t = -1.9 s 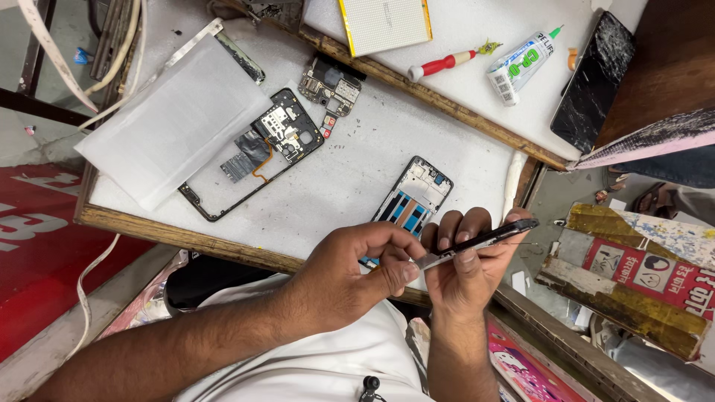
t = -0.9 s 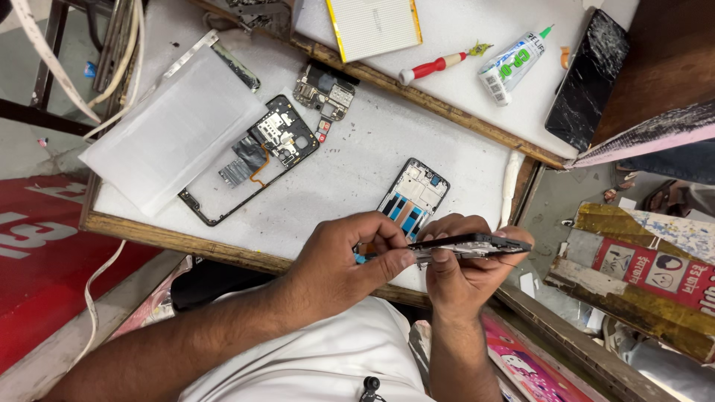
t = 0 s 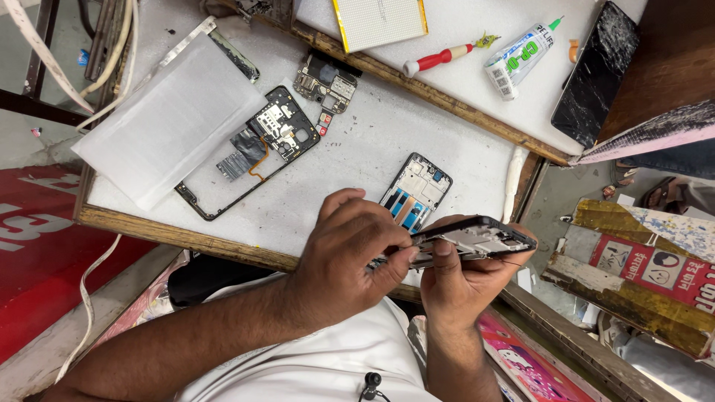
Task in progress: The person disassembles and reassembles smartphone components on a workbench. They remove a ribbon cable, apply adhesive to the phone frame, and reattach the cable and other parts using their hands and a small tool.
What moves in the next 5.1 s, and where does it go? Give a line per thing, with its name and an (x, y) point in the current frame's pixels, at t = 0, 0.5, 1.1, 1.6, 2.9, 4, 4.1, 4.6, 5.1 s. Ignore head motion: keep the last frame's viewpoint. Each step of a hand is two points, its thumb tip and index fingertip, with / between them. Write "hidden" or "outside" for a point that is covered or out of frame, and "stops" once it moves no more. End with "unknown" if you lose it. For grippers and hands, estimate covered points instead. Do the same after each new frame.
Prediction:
phone midframe with red adhesive strips: (458, 245) (443, 241) (439, 250) (437, 253) (437, 250) (446, 230) (441, 232) (437, 225) (309, 161)
left hand: (414, 255)/(401, 243) (378, 243)/(403, 218) (388, 251)/(413, 231) (384, 254)/(410, 243) (396, 238)/(417, 231) (400, 217)/(397, 205) (399, 219)/(398, 203) (380, 236)/(380, 225) (285, 173)/(288, 168)
right hand: (445, 240)/(494, 233) (430, 233)/(485, 191) (421, 243)/(476, 199) (417, 246)/(468, 209) (425, 240)/(477, 198) (431, 231)/(490, 229) (427, 232)/(483, 237) (436, 226)/(497, 222) (433, 192)/(438, 157)

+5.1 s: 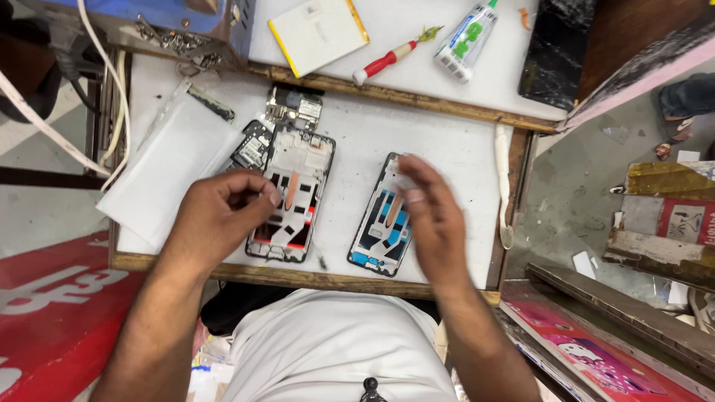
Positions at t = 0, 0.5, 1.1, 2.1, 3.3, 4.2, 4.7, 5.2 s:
phone midframe with blue adhesive strips: (387, 214) (387, 214) (406, 207) (395, 201) (383, 210) (416, 216) stops
left hand: (275, 199)/(278, 195) (297, 208)/(300, 198) (381, 202)/(374, 188) (366, 212)/(361, 196) (384, 237)/(359, 227) (400, 265)/(388, 253) (409, 274)/(396, 259) (411, 255)/(404, 241)
right hand: (410, 189)/(408, 155) (412, 217)/(406, 198) (404, 215)/(401, 193) (393, 222)/(388, 200) (400, 210)/(402, 184) (430, 242)/(451, 188) (422, 239)/(453, 186) (429, 233)/(451, 187)

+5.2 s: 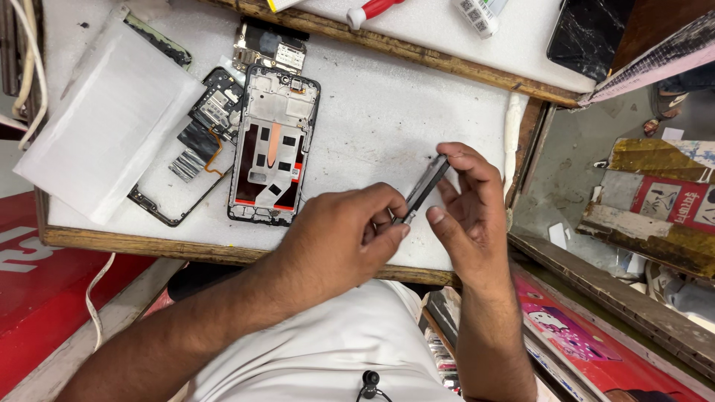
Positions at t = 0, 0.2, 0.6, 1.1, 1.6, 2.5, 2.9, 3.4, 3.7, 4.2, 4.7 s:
phone midframe with blue adhesive strips: (420, 194) (397, 238) (383, 313) (385, 333) (398, 325) (396, 326) (394, 330) (390, 331) (391, 325) (389, 332) (380, 335)
left hand: (406, 235)/(399, 218) (388, 239)/(397, 221) (386, 287)/(392, 283) (392, 320)/(389, 318) (382, 324)/(371, 325) (378, 321)/(368, 319) (377, 326)/(368, 322) (374, 316)/(361, 318) (371, 326)/(358, 317) (370, 332)/(360, 324) (374, 310)/(363, 317)
right hand: (427, 211)/(457, 159) (424, 233)/(442, 184) (408, 293)/(413, 275) (409, 324)/(412, 312) (410, 333)/(410, 320) (408, 321)/(410, 311) (403, 328)/(398, 315) (406, 325)/(405, 311) (401, 322)/(409, 309) (399, 331)/(395, 313) (404, 323)/(409, 307)

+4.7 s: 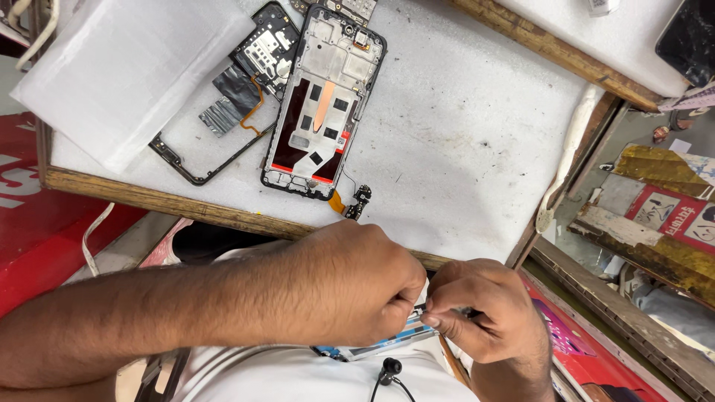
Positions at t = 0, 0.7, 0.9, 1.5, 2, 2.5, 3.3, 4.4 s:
phone midframe with blue adhesive strips: (404, 332) (457, 182) (460, 160) (444, 155) (444, 155) (444, 155) (444, 155) (458, 153)
left hand: (404, 306)/(390, 311) (421, 201)/(432, 159) (430, 179)/(436, 122) (203, 113)/(188, 84) (164, 174)/(177, 145) (199, 176)/(205, 157) (209, 170)/(210, 156) (449, 237)/(466, 199)
right hand: (428, 320)/(436, 304) (530, 185)/(564, 152) (473, 183)/(491, 149) (535, 203)/(518, 211) (525, 225)/(516, 223) (529, 219)/(503, 215) (530, 228)/(495, 227) (521, 208)/(532, 193)

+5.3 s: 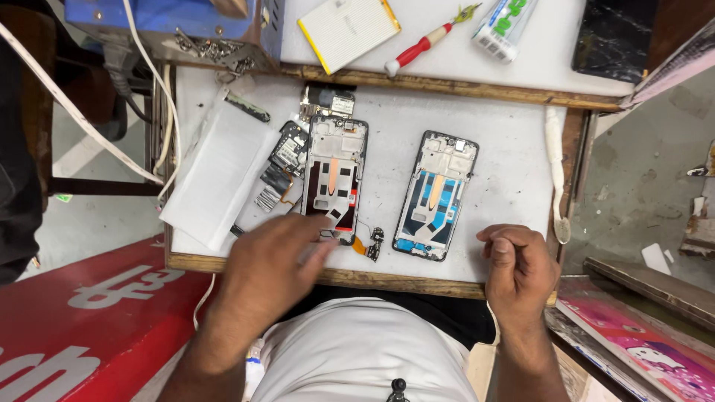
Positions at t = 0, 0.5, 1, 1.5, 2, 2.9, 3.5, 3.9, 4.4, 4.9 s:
small circuit board with orange ribbon cable: (372, 245) (372, 245) (334, 216) (341, 246) (363, 267) (373, 259) stops
left hand: (331, 244)/(323, 221) (371, 265)/(358, 253) (324, 214)/(322, 205) (309, 237)/(293, 207) (301, 233)/(290, 197) (321, 217)/(314, 198) (301, 173)/(295, 162) (304, 177)/(300, 160) (331, 188)/(329, 170) (363, 187)/(359, 172)
right hand: (500, 234)/(496, 236) (419, 253)/(414, 245) (397, 259)/(391, 248) (367, 256)/(357, 227) (373, 264)/(371, 254) (417, 263)/(403, 246) (520, 251)/(507, 267) (478, 237)/(482, 233) (485, 230)/(480, 247) (480, 231)/(478, 250)

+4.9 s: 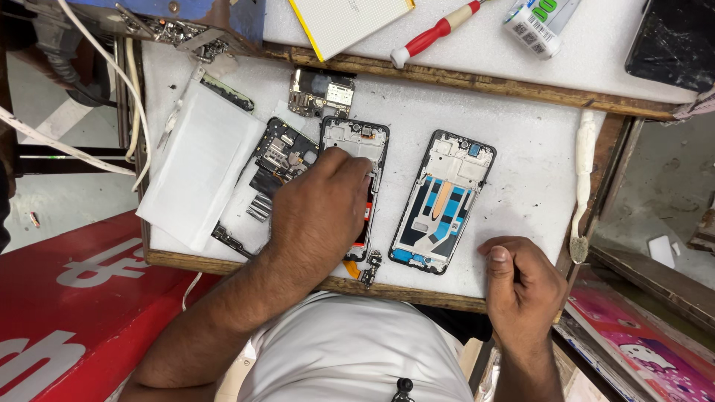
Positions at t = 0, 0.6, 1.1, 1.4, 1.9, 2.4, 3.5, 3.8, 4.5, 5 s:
phone midframe with blue adhesive strips: (442, 201) (442, 201) (442, 201) (442, 201) (472, 207) (477, 215) (487, 209) (483, 213) (456, 220) (454, 220)
white glue tube with green cap: (542, 20) (542, 20) (542, 20) (542, 20) (542, 20) (542, 20) (332, 201) (263, 249) (433, 276) (438, 274)
left hand: (366, 186)/(363, 166) (355, 184)/(360, 167) (346, 194)/(350, 170) (417, 263)/(418, 229) (448, 289)/(460, 251) (451, 299)/(456, 258) (313, 167)/(330, 170) (227, 197)/(275, 212) (394, 277)/(442, 270) (415, 271)/(448, 265)
right hand: (497, 242)/(492, 261) (495, 243)/(492, 259) (497, 242)/(494, 248) (503, 241)/(505, 229) (508, 242)/(554, 188) (475, 262)/(524, 172) (540, 237)/(511, 163) (535, 245)/(500, 170) (452, 271)/(477, 194) (452, 274)/(472, 198)

